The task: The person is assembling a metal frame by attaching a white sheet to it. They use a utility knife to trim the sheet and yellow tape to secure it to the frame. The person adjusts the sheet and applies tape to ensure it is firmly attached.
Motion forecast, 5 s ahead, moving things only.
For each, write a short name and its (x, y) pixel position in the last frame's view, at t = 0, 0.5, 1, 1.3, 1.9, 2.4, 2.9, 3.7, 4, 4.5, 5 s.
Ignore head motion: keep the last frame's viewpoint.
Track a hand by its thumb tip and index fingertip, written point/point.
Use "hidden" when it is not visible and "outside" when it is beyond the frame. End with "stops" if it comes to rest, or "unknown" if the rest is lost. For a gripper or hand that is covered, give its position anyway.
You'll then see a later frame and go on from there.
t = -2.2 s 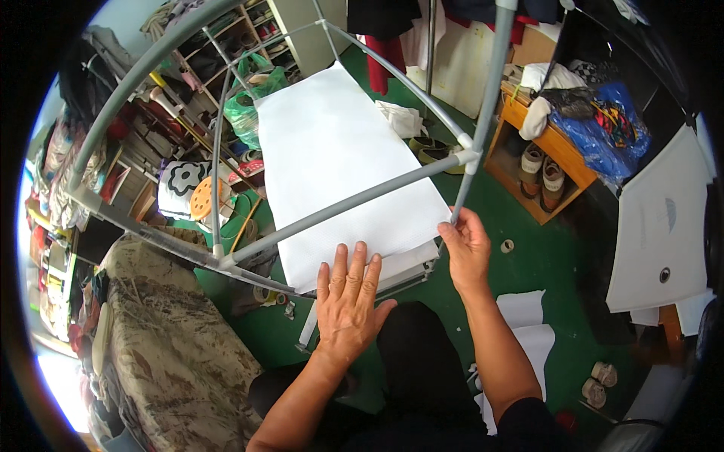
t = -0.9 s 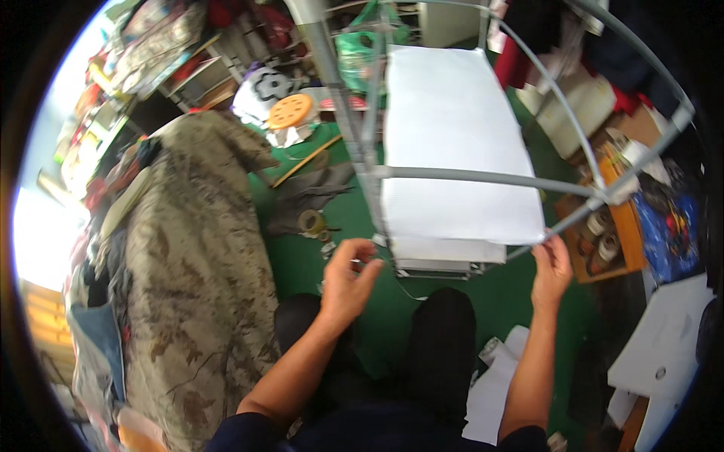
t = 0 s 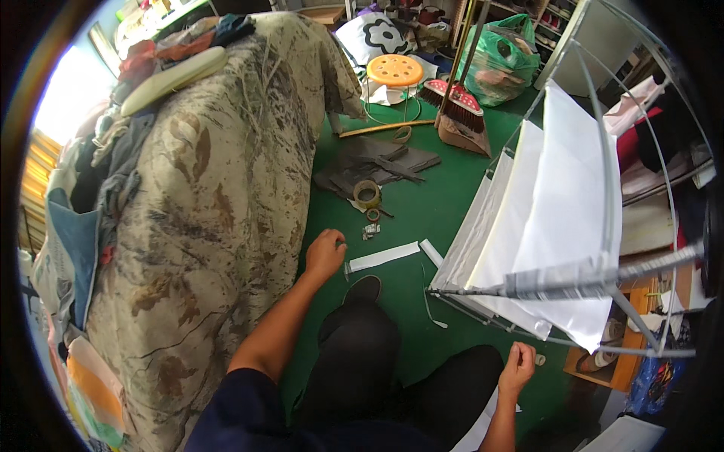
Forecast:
yellow tape roll: (366, 193) (366, 195) (368, 203) (366, 270) (389, 317) (440, 346) (448, 373) (481, 385) (468, 376) (455, 351) (474, 380)
strip of clear tape: hidden hidden hidden hidden hidden hidden hidden hidden (502, 393) (520, 373) (520, 424)
left hand: (343, 247)/(340, 241) (364, 220)/(367, 216) (358, 225)/(346, 221) (346, 298)/(318, 293) (376, 343)/(348, 342) (408, 356)/(420, 326) (426, 375)/(457, 359) (467, 385)/(487, 368) (446, 386)/(474, 368) (463, 343)/(469, 339) (448, 388)/(477, 372)
right hand: (517, 348)/(517, 346) (526, 370)/(525, 372) (491, 355)/(493, 351) (402, 331)/(425, 290) (413, 327)/(422, 323) (440, 361)/(451, 364) (460, 370)/(470, 370) (511, 389)/(513, 392) (535, 404)/(531, 404) (574, 384)/(567, 385) outside

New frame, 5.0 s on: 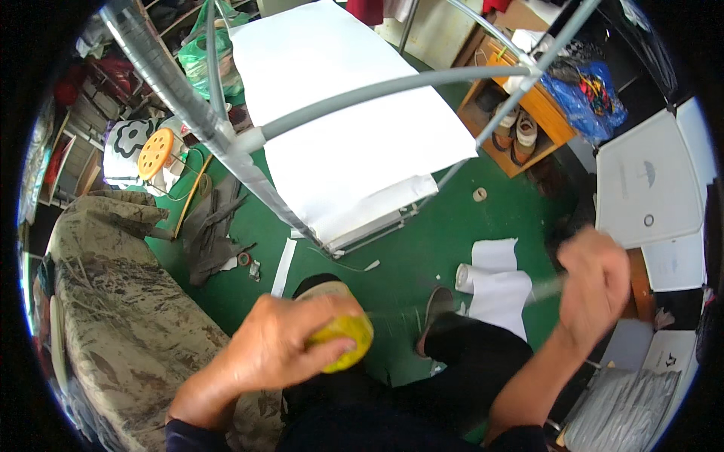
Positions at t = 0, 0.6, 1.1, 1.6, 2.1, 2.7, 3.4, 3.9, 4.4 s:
yellow tape roll: (337, 330) (344, 370) (377, 339) (380, 200) (373, 209) stops
strip of clear tape: (464, 303) hidden hidden (541, 430) (525, 387) (422, 212) (406, 205) stops
left hand: (351, 344)/(355, 310) outside (390, 420)/(395, 413) (378, 231)/(396, 212) outside/(421, 451) (336, 247)/(337, 251) (328, 228)/(335, 237) stops
right hand: (577, 260)/(580, 267) (658, 409)/(647, 418) (662, 388)/(651, 399) (642, 329)/(634, 330) (598, 268)/(605, 273) (487, 177)/(489, 162) (466, 159)/(477, 156) stops

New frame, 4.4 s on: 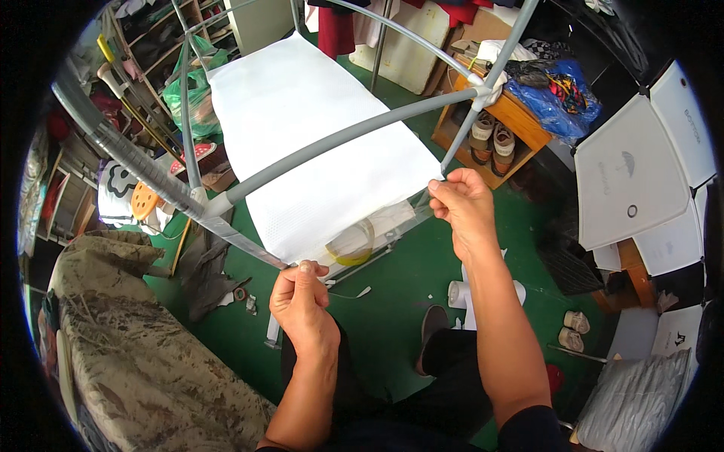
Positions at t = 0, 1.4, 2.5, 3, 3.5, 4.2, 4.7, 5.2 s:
strip of clear tape: (376, 235) (374, 230) (393, 223) (369, 236) (369, 236) (366, 232) (364, 227) (360, 223)
left hand: (304, 264)/(314, 274) (303, 262)/(315, 274) (304, 269)/(314, 270) (306, 269)/(313, 270) (307, 267)/(313, 269) (309, 264)/(314, 269) (312, 263)/(314, 263) (317, 264)/(311, 255)
right hand: (430, 181)/(445, 179) (433, 177)/(446, 181) (330, 274)/(325, 239) (391, 235)/(402, 218) (428, 197)/(429, 200) (420, 193)/(421, 197) (418, 189)/(415, 187) (415, 190)/(414, 189)

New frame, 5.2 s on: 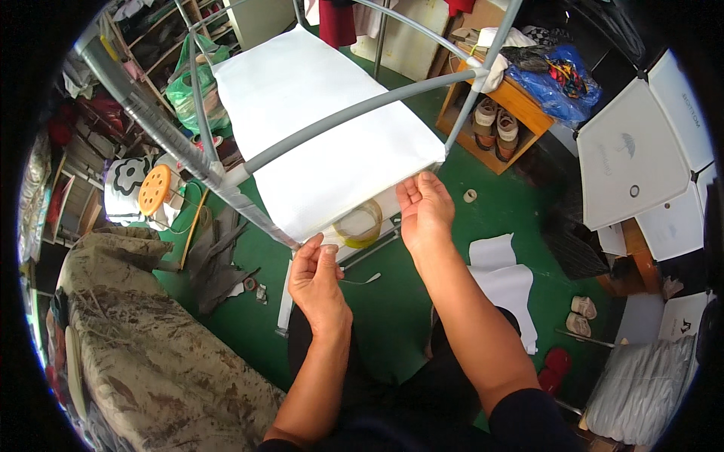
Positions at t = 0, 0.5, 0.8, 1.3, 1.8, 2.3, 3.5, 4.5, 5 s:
strip of clear tape: (369, 205) (371, 201) (373, 201) (372, 198) (371, 193) (366, 189) hidden hidden hidden
left hand: (328, 245)/(322, 236) (330, 240)/(327, 235) (323, 234)/(325, 233) (322, 230)/(327, 232) (312, 225)/(320, 219) (310, 217)/(316, 209) (300, 201)/(307, 201) (303, 204)/(310, 199) (308, 202)/(315, 200)
right hand: (421, 172)/(420, 171) (424, 170)/(421, 170) (424, 169)/(422, 170) (421, 166)/(420, 166) (417, 161)/(416, 161) (415, 157)/(411, 156) (407, 143)/(403, 146) (418, 147)/(417, 147) (413, 152)/(404, 152)

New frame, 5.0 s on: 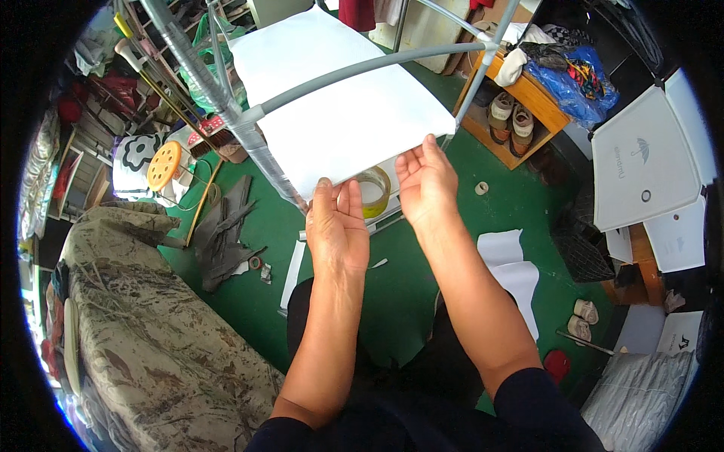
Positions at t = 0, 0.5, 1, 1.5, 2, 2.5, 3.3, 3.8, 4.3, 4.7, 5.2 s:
yellow tape roll: (371, 192) (371, 192) (371, 192) (371, 192) (371, 192) (371, 192) (371, 192) (371, 192) (321, 204) (306, 201) (341, 202)
left hand: (320, 179)/(327, 177) (321, 181)/(326, 177) (325, 182)/(323, 178) (320, 183)/(328, 179) (314, 186)/(316, 182) (309, 187)/(314, 184) (322, 183)/(334, 184) (289, 188)/(298, 186) (271, 187)/(282, 187) (350, 151)/(359, 151) (339, 152)/(354, 157)
right hand: (429, 135)/(419, 135) (392, 148)/(365, 155) (457, 124)/(439, 128) (465, 131)/(449, 135) (474, 130)/(458, 141) (478, 132)/(455, 141) (452, 133)/(447, 135) (395, 178)/(395, 174) (346, 226)/(341, 187) (342, 228)/(346, 212) (359, 235)/(364, 218)

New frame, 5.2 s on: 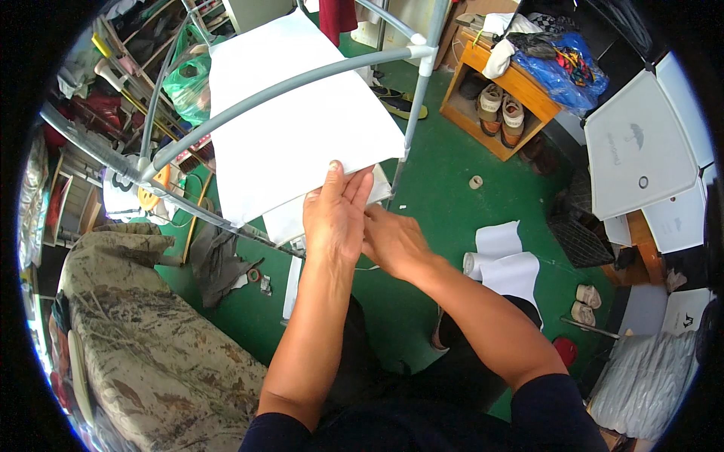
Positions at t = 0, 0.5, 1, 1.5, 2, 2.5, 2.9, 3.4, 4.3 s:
yellow tape roll: (338, 213) (387, 213) (385, 236) (382, 251) (375, 251) (378, 253) (385, 256) (386, 262) (369, 268)
left hand: (332, 160)/(348, 163) (290, 179)/(311, 188) (331, 168)/(345, 181) (349, 245)/(370, 225) (336, 245)/(366, 227) (331, 252)/(376, 237) (348, 259)/(364, 235) (347, 268)/(368, 240) (330, 261)/(363, 236)
right hand: (359, 242)/(362, 225) (406, 246)/(412, 227) (419, 268)/(424, 247) (415, 257)/(406, 244) (408, 262)/(404, 245) (407, 259)/(398, 247) (410, 264)/(405, 255) (406, 262)/(399, 253) (401, 269)/(391, 259)

